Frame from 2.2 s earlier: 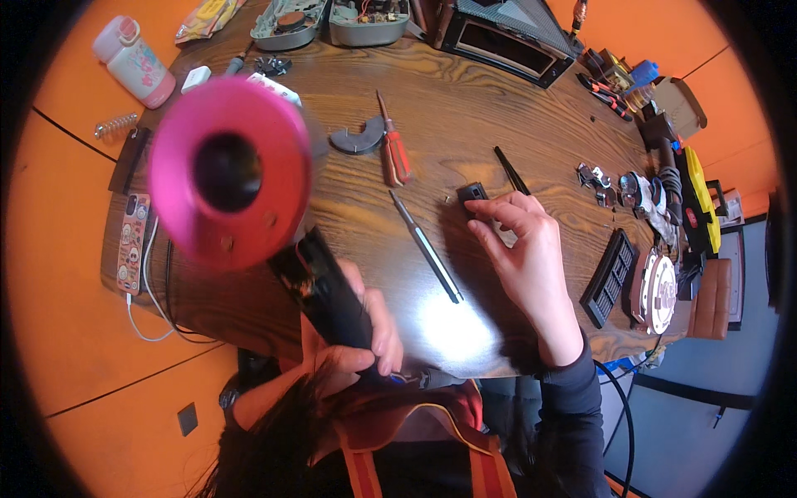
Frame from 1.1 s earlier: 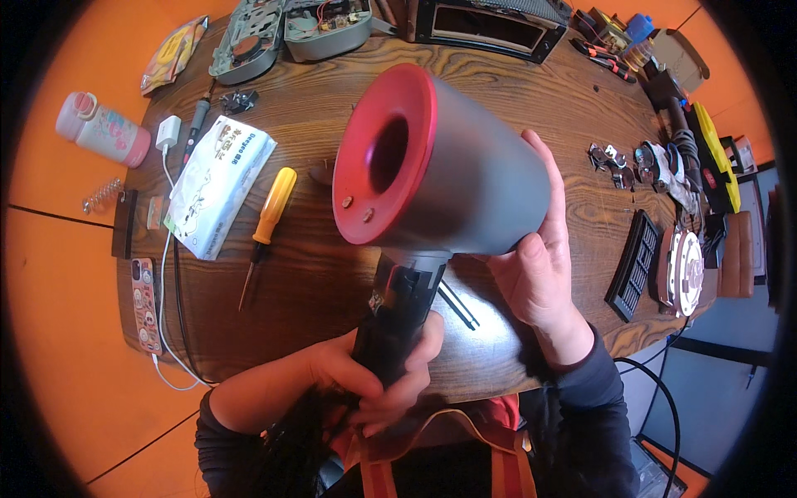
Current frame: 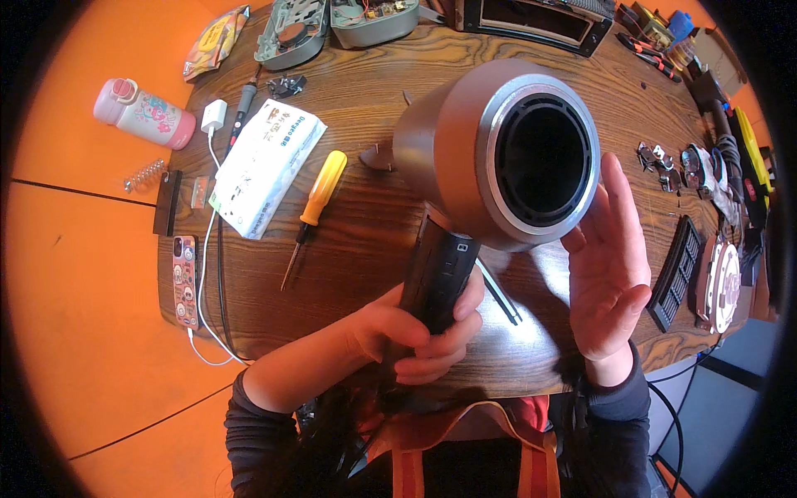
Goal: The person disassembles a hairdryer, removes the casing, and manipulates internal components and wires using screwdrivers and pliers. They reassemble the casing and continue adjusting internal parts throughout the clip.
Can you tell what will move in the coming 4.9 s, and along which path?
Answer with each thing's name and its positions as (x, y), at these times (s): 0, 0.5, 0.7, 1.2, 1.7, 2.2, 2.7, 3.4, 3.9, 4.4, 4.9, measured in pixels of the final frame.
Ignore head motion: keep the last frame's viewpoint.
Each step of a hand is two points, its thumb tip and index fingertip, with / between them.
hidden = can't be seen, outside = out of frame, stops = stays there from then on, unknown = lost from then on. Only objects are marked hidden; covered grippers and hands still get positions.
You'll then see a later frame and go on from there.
pink and grey hairdryer: (473, 199) (475, 201) (475, 202) (470, 202) (472, 187) (472, 211) (374, 227) (364, 227) (363, 214) stops
grey precision screwdriver: (497, 291) (497, 291) (497, 291) (497, 291) (497, 291) (497, 291) (497, 291) (460, 271) (499, 259) (485, 254) (496, 259)
left hand: (421, 339)/(461, 307) (421, 335)/(461, 313) (421, 335)/(461, 313) (443, 344)/(468, 304) (490, 316)/(464, 248) (499, 343)/(516, 289) (463, 338)/(454, 295) (458, 332)/(450, 292) (466, 328)/(484, 257) (455, 321)/(468, 238) (451, 332)/(476, 238)
right hand: (667, 293)/(593, 151) (669, 297)/(582, 157) (669, 296)/(581, 160) (650, 280)/(596, 162) (468, 306)/(477, 231) (476, 291)/(454, 235) (556, 203)/(555, 189) (485, 289)/(471, 253) (529, 268)/(503, 239) (532, 258)/(507, 224) (550, 259)/(510, 250)

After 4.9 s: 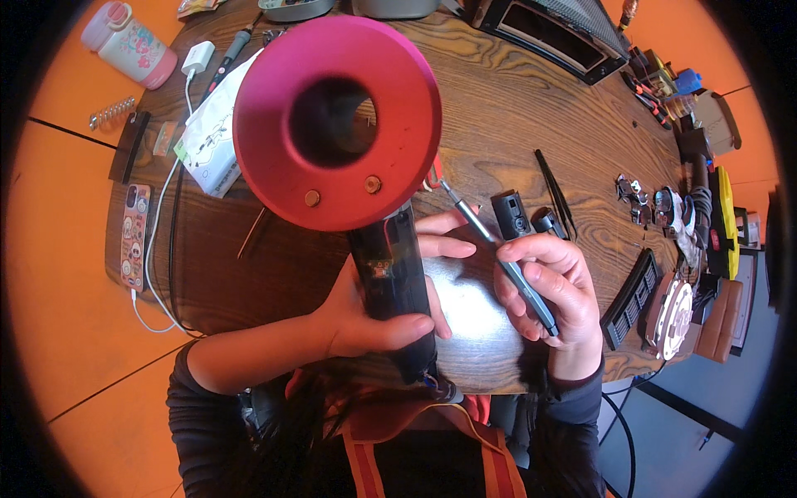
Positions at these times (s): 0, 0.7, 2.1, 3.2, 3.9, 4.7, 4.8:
pink and grey hairdryer: (355, 184) (365, 181) (424, 198) (425, 198) (394, 187) (409, 199) (425, 208)
grey precision screwdriver: (501, 259) (500, 257) (589, 250) (589, 240) (591, 256) (561, 219) (543, 210)
red-handled screwdriver: (435, 172) (435, 172) (435, 172) (435, 172) (435, 172) (441, 154) (442, 153)
left hand: (430, 325)/(459, 233) (432, 305)/(449, 222) (450, 334)/(460, 253) (453, 336)/(461, 252) (444, 306)/(450, 234) (453, 323)/(464, 253) (454, 336)/(476, 268)
right hand: (534, 266)/(495, 250) (519, 257)/(491, 243) (563, 253)/(562, 230) (548, 248)/(548, 224) (562, 259)/(557, 238) (520, 213)/(500, 208) (511, 209)/(494, 197)

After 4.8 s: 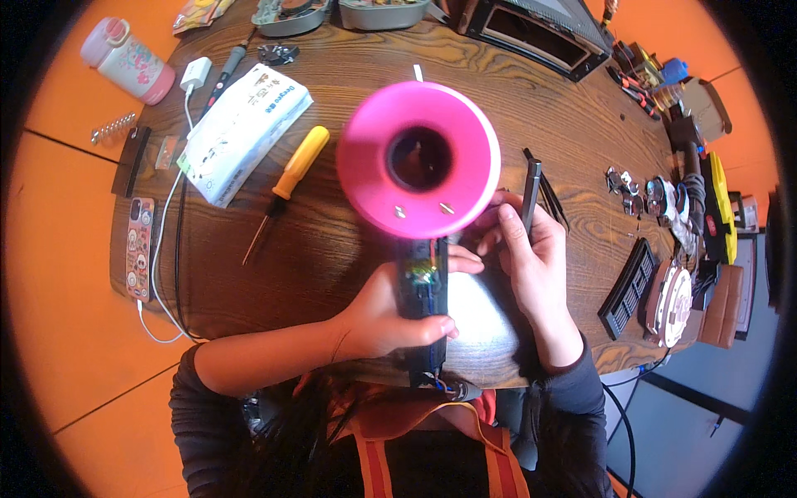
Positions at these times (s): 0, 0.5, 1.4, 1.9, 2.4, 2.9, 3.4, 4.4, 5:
pink and grey hairdryer: (420, 209) (508, 258) (525, 254) (499, 240) (428, 198) (407, 191) (400, 192) (401, 193) (388, 189)
grey precision screwdriver: (529, 203) (513, 178) (477, 129) (579, 88) (581, 140) (589, 161) (624, 205) (508, 227) (560, 214)
red-handled screwdriver: (429, 146) (434, 147) (395, 207) (497, 64) (541, 91) (553, 116) (549, 123) stops
grey curved plastic piece: hidden hidden (440, 236) (516, 95) (539, 105) (536, 119) (543, 123) stops
tiny black screw: hidden hidden hidden hidden hidden hidden hidden (476, 248) (480, 270)
left hand: (453, 330)/(471, 264) (458, 381)/(493, 312) (464, 378)/(500, 317) (462, 373)/(498, 300) (451, 325)/(478, 259) (443, 309)/(469, 250) (439, 299)/(464, 240) (439, 304)/(466, 242) (434, 284)/(447, 233)
right hand: (502, 206)/(486, 196) (493, 198)/(478, 175) (525, 181)/(516, 176) (557, 98)/(550, 103) (571, 112)/(564, 111) (584, 145)/(568, 143) (630, 183)/(604, 174) (470, 251)/(469, 251) (524, 240)/(525, 230)

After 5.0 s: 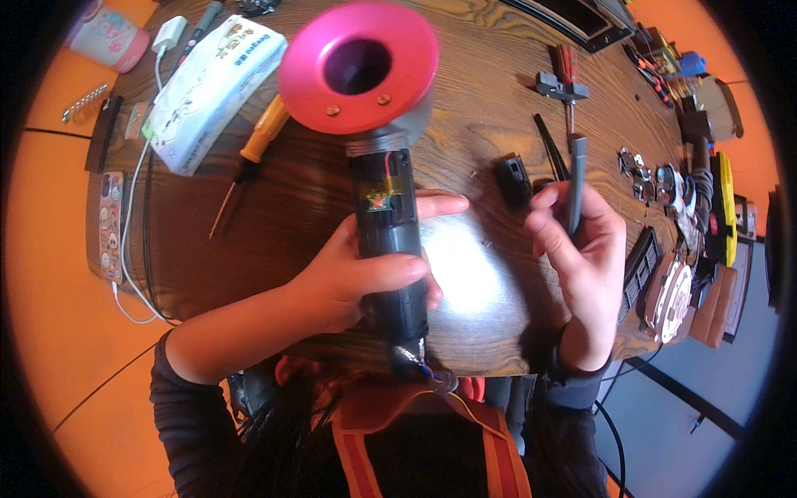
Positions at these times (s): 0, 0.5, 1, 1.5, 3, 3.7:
grey precision screwdriver: (575, 193) (505, 226) (490, 230) (477, 216) (565, 214) (554, 220)
tiny black screw: (479, 247) (479, 263) (479, 263) hidden hidden (446, 241)
left hand: (428, 270)/(443, 203) (429, 271)/(442, 203) (428, 273)/(439, 213) (429, 259)/(423, 220) unknown
right hand: (533, 219)/(535, 207) (501, 273)/(501, 242) (484, 271)/(489, 242) (477, 247)/(481, 235) (556, 219)/(551, 196) (521, 229)/(533, 197)

